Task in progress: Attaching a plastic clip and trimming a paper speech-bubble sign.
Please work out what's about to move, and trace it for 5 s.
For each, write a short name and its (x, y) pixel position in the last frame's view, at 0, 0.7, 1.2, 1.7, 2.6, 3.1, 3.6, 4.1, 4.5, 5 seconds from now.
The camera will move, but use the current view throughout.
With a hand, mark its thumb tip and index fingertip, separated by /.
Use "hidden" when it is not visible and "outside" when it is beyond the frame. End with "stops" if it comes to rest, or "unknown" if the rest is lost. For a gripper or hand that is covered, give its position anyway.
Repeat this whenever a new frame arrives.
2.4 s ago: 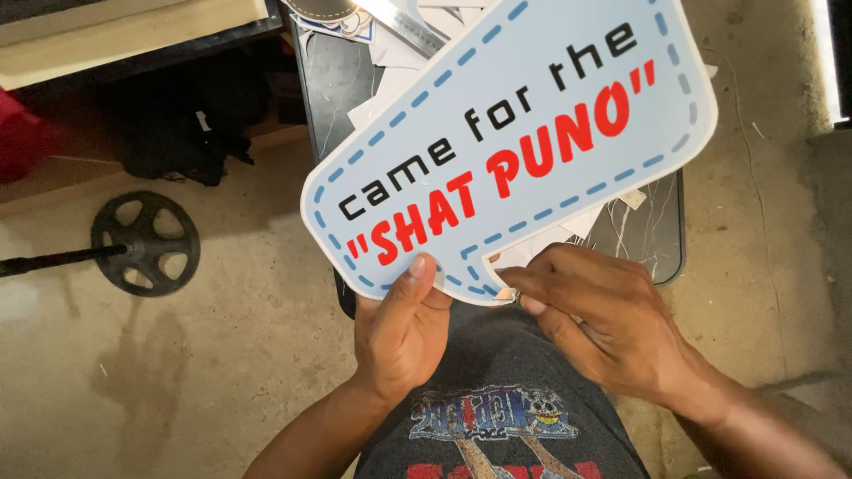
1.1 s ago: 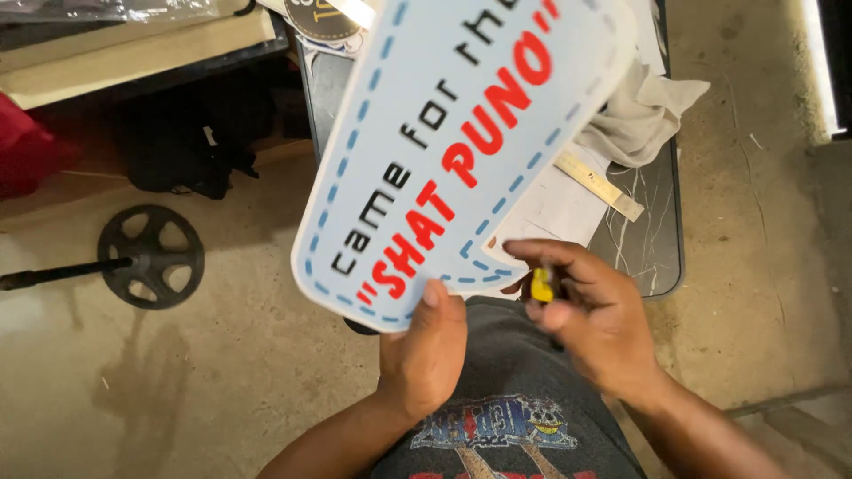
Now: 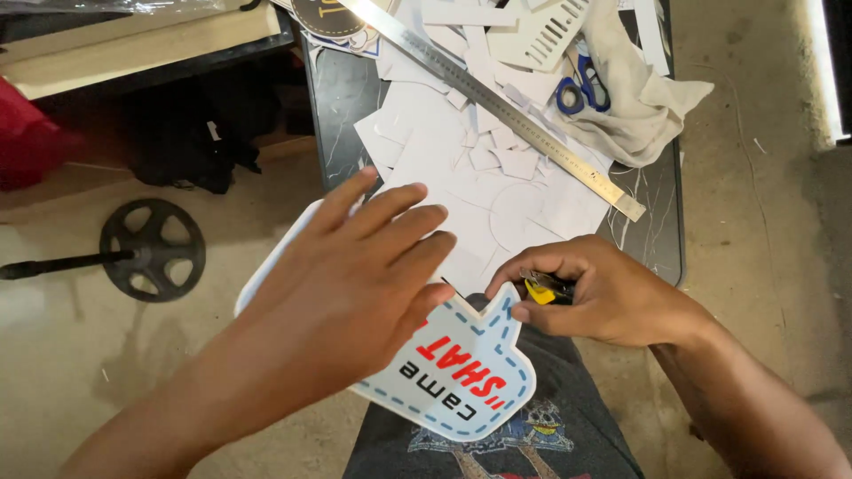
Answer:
yellow and black utility knife: (546, 287) (556, 290) (557, 285) (554, 282) (555, 292) (555, 296) (557, 295) (555, 296) (556, 300) (552, 305)
left hand: (445, 293)/(441, 236) (487, 365)/(441, 335) (485, 364)/(442, 331) (484, 361)/(438, 330) (483, 357)/(449, 331) (478, 359)/(471, 327) (479, 361)/(469, 328) (476, 359)/(471, 327) (474, 358)/(467, 328) (470, 353)/(465, 329)
right hand: (519, 318)/(489, 294) (528, 302)/(504, 300) (528, 309)/(505, 306) (530, 309)/(505, 306) (529, 306)/(495, 298) (530, 308)/(496, 299) (531, 311)/(500, 299) (525, 311)/(497, 301) (516, 314)/(495, 301) (512, 313)/(490, 299)

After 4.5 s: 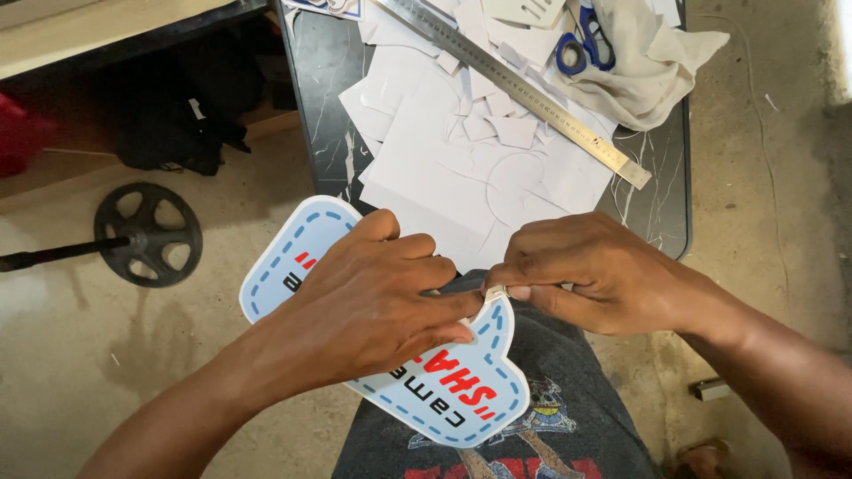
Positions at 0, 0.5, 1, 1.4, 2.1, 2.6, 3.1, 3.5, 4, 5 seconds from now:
yellow and black utility knife: (556, 285) (552, 290) (549, 296) (548, 299) (545, 305) (544, 310) (541, 314) (538, 318) (533, 324) (518, 333)
left hand: (470, 349)/(462, 316) (465, 343)/(460, 316) (460, 344)/(459, 311) (456, 342)/(458, 310) (455, 341)/(454, 308) (452, 339)/(454, 308) (445, 333)/(450, 304) (445, 332)/(445, 303) (442, 331)/(442, 302) (432, 326)/(431, 299)
right hand: (513, 301)/(491, 287) (509, 300)/(486, 285) (506, 299)/(489, 293) (505, 301)/(483, 284) (510, 302)/(485, 280) (502, 302)/(485, 283) (503, 307)/(487, 288) (497, 309)/(476, 287) (491, 312)/(473, 292) (487, 324)/(474, 314)

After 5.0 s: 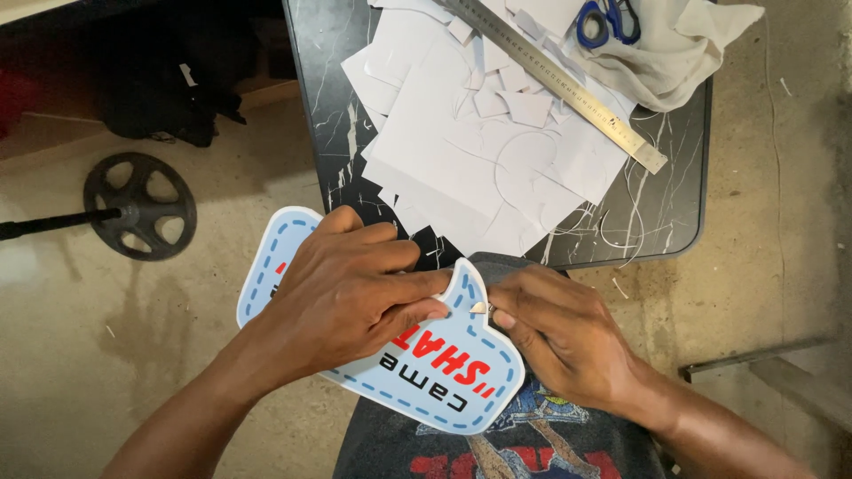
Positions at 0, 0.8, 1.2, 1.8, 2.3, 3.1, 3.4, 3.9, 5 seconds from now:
blue speech-bubble sign: (379, 323) (385, 322) (384, 322) (457, 286) (473, 247) (493, 254) (490, 263) (499, 269) (500, 269)
yellow and black utility knife: (532, 326) (536, 331) (564, 284) (604, 215) (598, 196) (757, 278) (630, 281) (616, 283) (609, 291)
left hand: (443, 317)/(441, 288) (448, 318)/(454, 286) (446, 315)/(441, 287) (419, 265)/(425, 252) (438, 238)/(463, 225) (452, 249)/(479, 238) (460, 255)/(485, 255) (466, 274)/(482, 283) (462, 273)/(476, 278)
right hand: (500, 316)/(485, 304) (504, 327)/(489, 312) (520, 298)/(505, 285) (558, 232)/(560, 185) (583, 173)/(621, 69) (689, 268)/(743, 114) (574, 241)/(624, 163) (556, 241)/(632, 217) (554, 252)/(616, 235)

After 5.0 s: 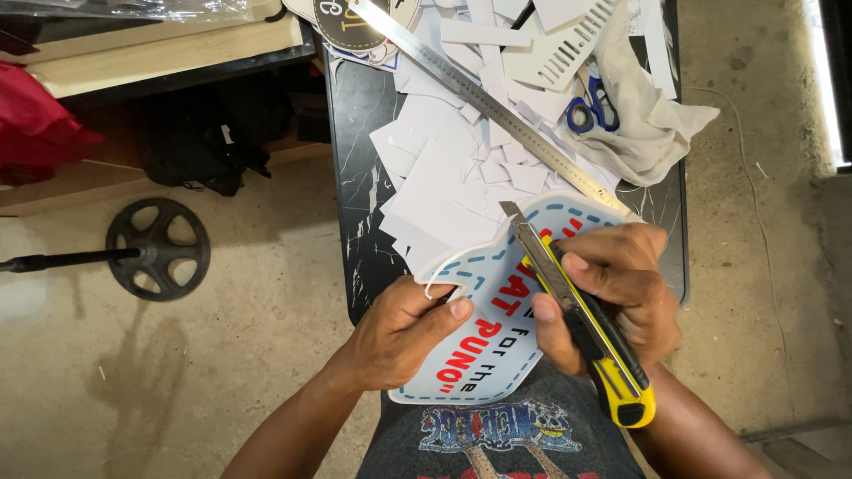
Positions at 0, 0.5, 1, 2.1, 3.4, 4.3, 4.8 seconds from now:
blue speech-bubble sign: (498, 303) (500, 304) (501, 306) (485, 296) (438, 265) (412, 365) (412, 363)
yellow and black utility knife: (583, 317) (583, 325) (579, 333) (557, 320) (582, 297) (545, 334) (550, 325)
left hand: (467, 305)/(478, 312) (466, 305)/(490, 306) (465, 305)/(483, 313) (463, 294)/(485, 292) (461, 207)/(442, 192) (480, 346)/(439, 326) (479, 350)/(440, 330)
right hand: (540, 286)/(586, 272) (540, 293)/(580, 276) (533, 301)/(574, 282) (514, 291)/(553, 273) (525, 281)/(565, 250) (537, 329)/(514, 330) (515, 344)/(502, 343)

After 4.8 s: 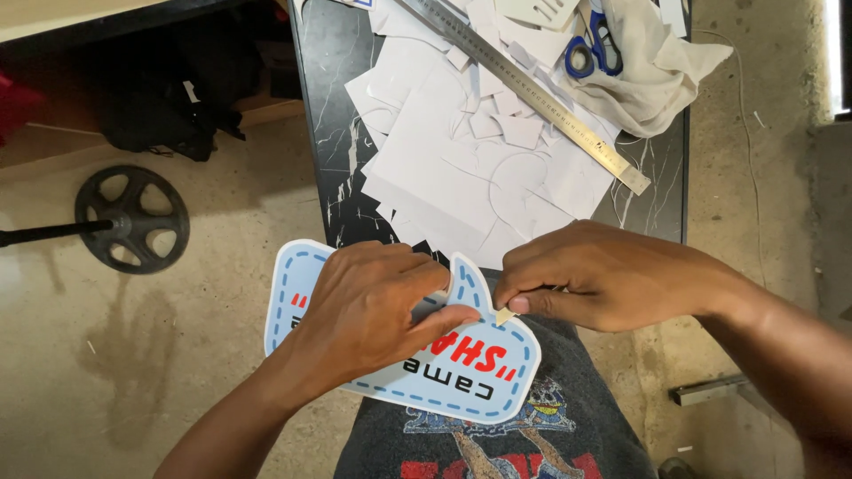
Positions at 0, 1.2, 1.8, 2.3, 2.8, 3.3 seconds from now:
right hand: (514, 314)/(499, 312) (520, 326)/(505, 323) (525, 327)/(512, 326) stops

